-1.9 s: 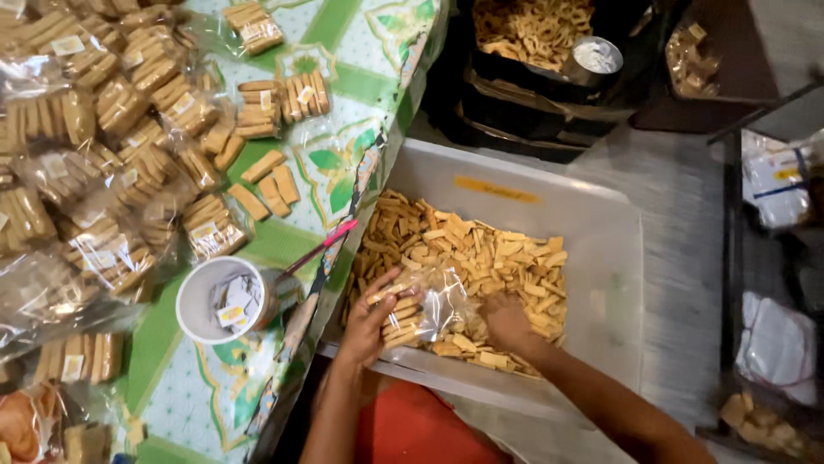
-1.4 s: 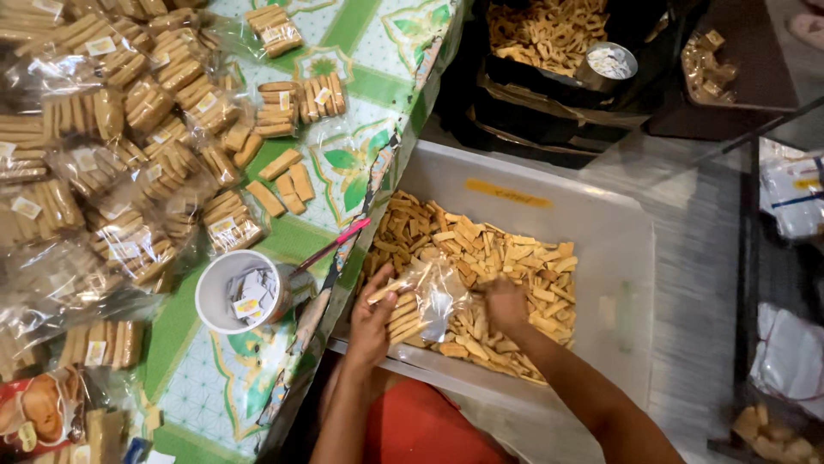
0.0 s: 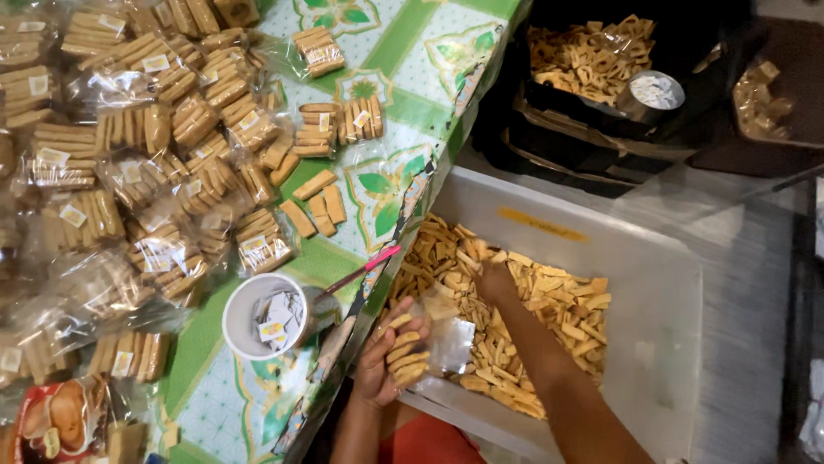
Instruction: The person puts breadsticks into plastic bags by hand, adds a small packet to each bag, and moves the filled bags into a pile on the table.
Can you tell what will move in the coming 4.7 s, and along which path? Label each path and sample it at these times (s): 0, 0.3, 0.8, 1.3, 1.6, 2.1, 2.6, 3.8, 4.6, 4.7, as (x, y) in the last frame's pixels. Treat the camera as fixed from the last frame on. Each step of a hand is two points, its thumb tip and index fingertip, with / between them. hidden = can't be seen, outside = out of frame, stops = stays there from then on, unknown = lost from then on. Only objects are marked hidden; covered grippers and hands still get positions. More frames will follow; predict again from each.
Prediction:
clear plastic bag filled with breadsticks: (412, 344) (412, 349) (417, 355) (416, 356) (418, 356) (421, 355) (418, 362) (451, 381) stops
single breadstick: hidden hidden hidden hidden hidden hidden hidden (530, 350) (521, 360) (547, 339)
left hand: (389, 330)/(405, 303) (391, 334)/(407, 307) (395, 337)/(413, 310) (394, 337)/(414, 310) (396, 340)/(414, 311) (396, 340)/(414, 311) (397, 342)/(411, 313) (422, 358)/(432, 304) (419, 362)/(427, 306) (415, 360)/(426, 307)
right hand: (472, 275)/(482, 263) (510, 348)/(515, 327) (663, 323)/(629, 295) (636, 351)/(624, 319) (614, 354)/(605, 322) (569, 326)/(561, 305) (525, 267)/(520, 262) (547, 357)/(553, 347) (535, 365)/(532, 357) (567, 358)/(572, 353)

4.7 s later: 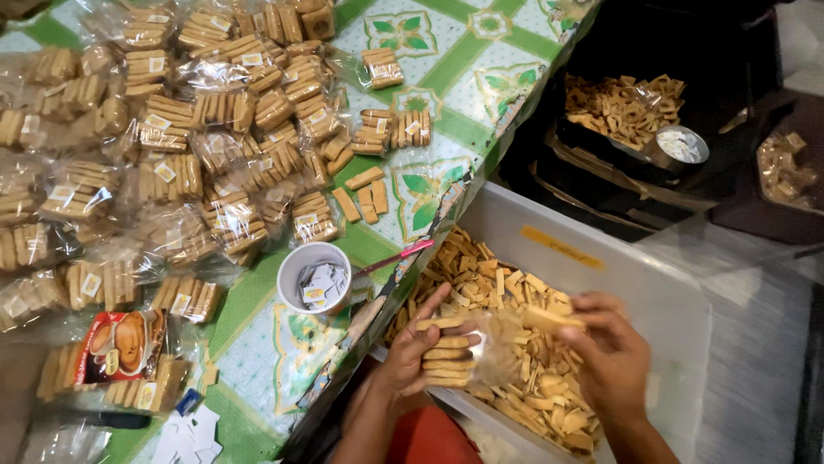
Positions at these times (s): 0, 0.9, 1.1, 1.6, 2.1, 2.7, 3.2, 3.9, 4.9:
clear plastic bag filled with breadsticks: (457, 352) (477, 388) (478, 392) (448, 388) (378, 404) (374, 403) (374, 402) (382, 402) (462, 352)
single breadstick: (551, 320) (472, 354) (473, 357) (439, 356) hidden hidden hidden hidden hidden
small white and yellow packet: hidden hidden hidden hidden hidden (317, 276) (390, 326) (391, 407) hidden
left hand: (433, 329)/(445, 290) (470, 367)/(459, 301) (481, 384)/(466, 302) (446, 375)/(443, 321) (361, 385)/(375, 365) (356, 383)/(361, 359) (349, 384)/(357, 358) (407, 420)/(348, 347) (391, 417)/(372, 384)
right hand: (568, 337)/(573, 333) (513, 382)/(501, 365) (505, 381)/(503, 374) (466, 375)/(468, 372) (307, 289)/(294, 291) (319, 268)/(317, 266) (402, 316)/(393, 302) (412, 411)/(420, 409) (470, 342)/(486, 358)

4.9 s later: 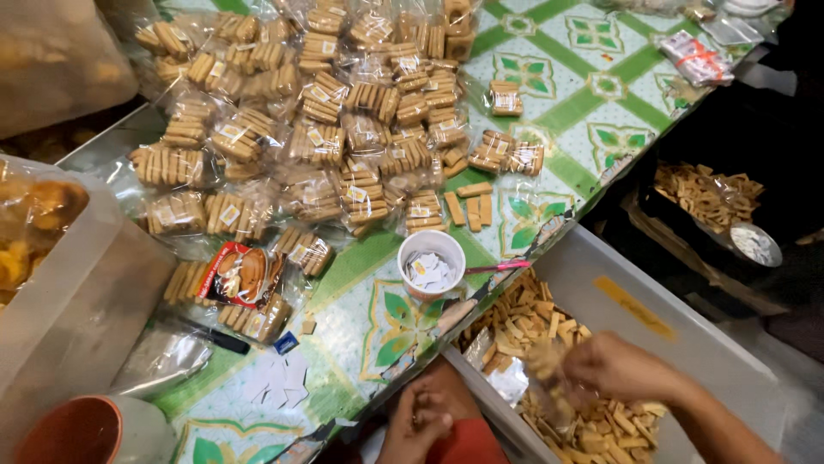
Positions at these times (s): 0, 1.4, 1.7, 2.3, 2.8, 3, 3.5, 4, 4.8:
clear plastic bag filled with breadsticks: (551, 376) (510, 330) (510, 330) hidden hidden hidden hidden hidden hidden
clear plastic bag: hidden (516, 369) (528, 366) (491, 317) (493, 297) (494, 303) stops
left hand: (446, 420)/(431, 383) (521, 368)/(515, 378) (529, 372)/(532, 362) (494, 321)/(499, 327) (491, 311)/(495, 312) (490, 313)/(492, 313) (493, 318)/(496, 316) stops
right hand: (562, 369)/(572, 390) (537, 360)/(533, 360) (544, 373)/(551, 362) (553, 323)/(549, 317) (549, 329)/(552, 328) (575, 330)/(573, 330) (548, 323)/(547, 320) (548, 333)/(553, 325) (542, 336)/(546, 335)

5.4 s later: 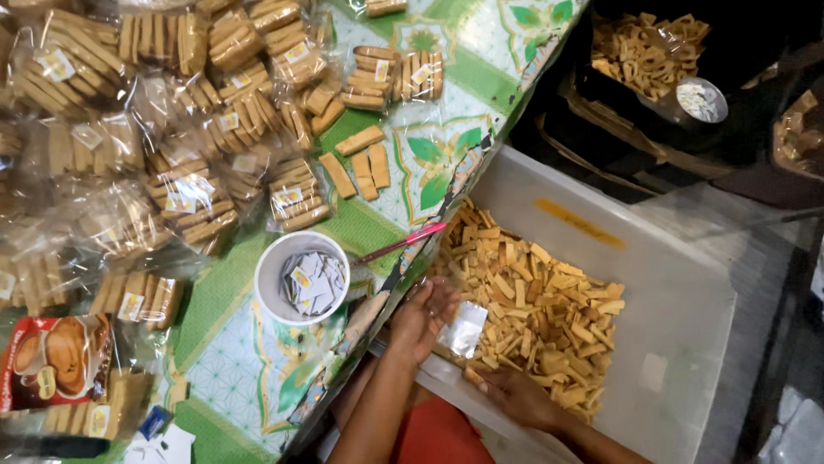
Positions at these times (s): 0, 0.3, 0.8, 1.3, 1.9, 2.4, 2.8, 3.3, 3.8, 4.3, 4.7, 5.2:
right hand: (484, 391)/(475, 375) (473, 386)/(464, 377) (494, 248)/(492, 231) (505, 272)/(502, 258) (502, 255)/(505, 245) (490, 251)/(497, 247) (497, 381)/(483, 367) (491, 388)/(480, 368) (527, 267)/(517, 254) (523, 258)/(518, 246) (521, 269)/(522, 250) (515, 276)/(518, 256)

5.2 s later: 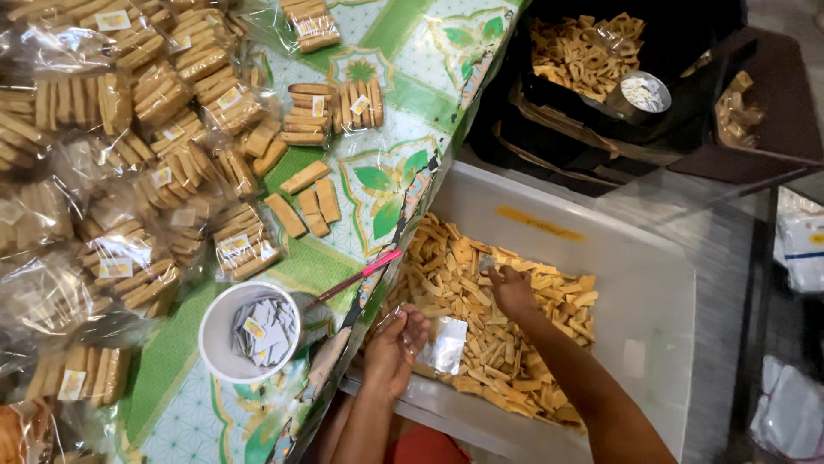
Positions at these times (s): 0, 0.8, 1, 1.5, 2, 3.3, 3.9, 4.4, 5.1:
clear plastic bag: (406, 317) (473, 344) (473, 340) (468, 348) (467, 353) (463, 354) (463, 348) stops
handful of breadsticks: hidden (471, 393) (475, 394) (472, 402) (472, 402) (488, 383) (520, 354) (514, 346) (503, 360)
left hand: (402, 316)/(409, 312) (468, 331)/(475, 327) (466, 328)/(476, 325) (466, 338)/(474, 336) (475, 353)/(483, 354) (464, 344)/(471, 334) (457, 340)/(468, 331) stops
right hand: (489, 289)/(489, 269) (482, 403)/(472, 385) (483, 401)/(472, 380) (481, 413)/(472, 394) (475, 411)/(478, 412) (491, 397)/(490, 397) (516, 362)/(518, 341) (519, 349)/(520, 337) (509, 371)/(513, 359)

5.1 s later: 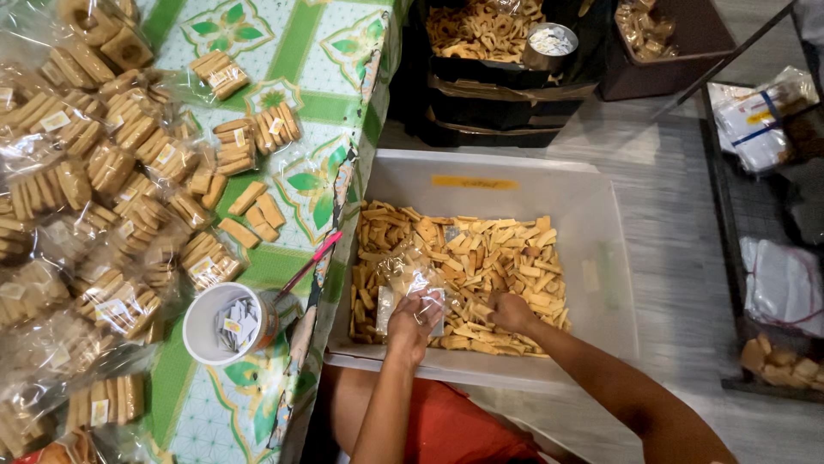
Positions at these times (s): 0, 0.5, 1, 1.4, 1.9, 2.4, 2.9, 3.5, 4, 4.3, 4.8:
clear plastic bag: (424, 304) (423, 303) (424, 303) (422, 303) (424, 300) (424, 301) (448, 294) (448, 296) (450, 307) (449, 310) (455, 312)
handful of breadsticks: (483, 311) (476, 314) (474, 321) (469, 330) (469, 353) (467, 311) (473, 321) (465, 311) (450, 333) (435, 319) (438, 320)
left hand: (415, 298)/(425, 290) (414, 298)/(424, 290) (412, 298)/(424, 288) (412, 297)/(422, 289) (410, 293)/(420, 283) (430, 303)/(433, 291) (447, 299)/(446, 289) (455, 308)/(466, 294) (439, 310)/(449, 296) (449, 303)/(461, 291) (419, 304)/(430, 279)
right hand: (489, 319)/(492, 307) (480, 320)/(478, 307) (477, 327)/(469, 312) (475, 336)/(466, 319) (475, 363)/(471, 354) (458, 324)/(464, 300) (454, 326)/(463, 300) (471, 325)/(479, 292) (472, 341)/(464, 318) (464, 329)/(473, 284) (474, 324)/(483, 294)

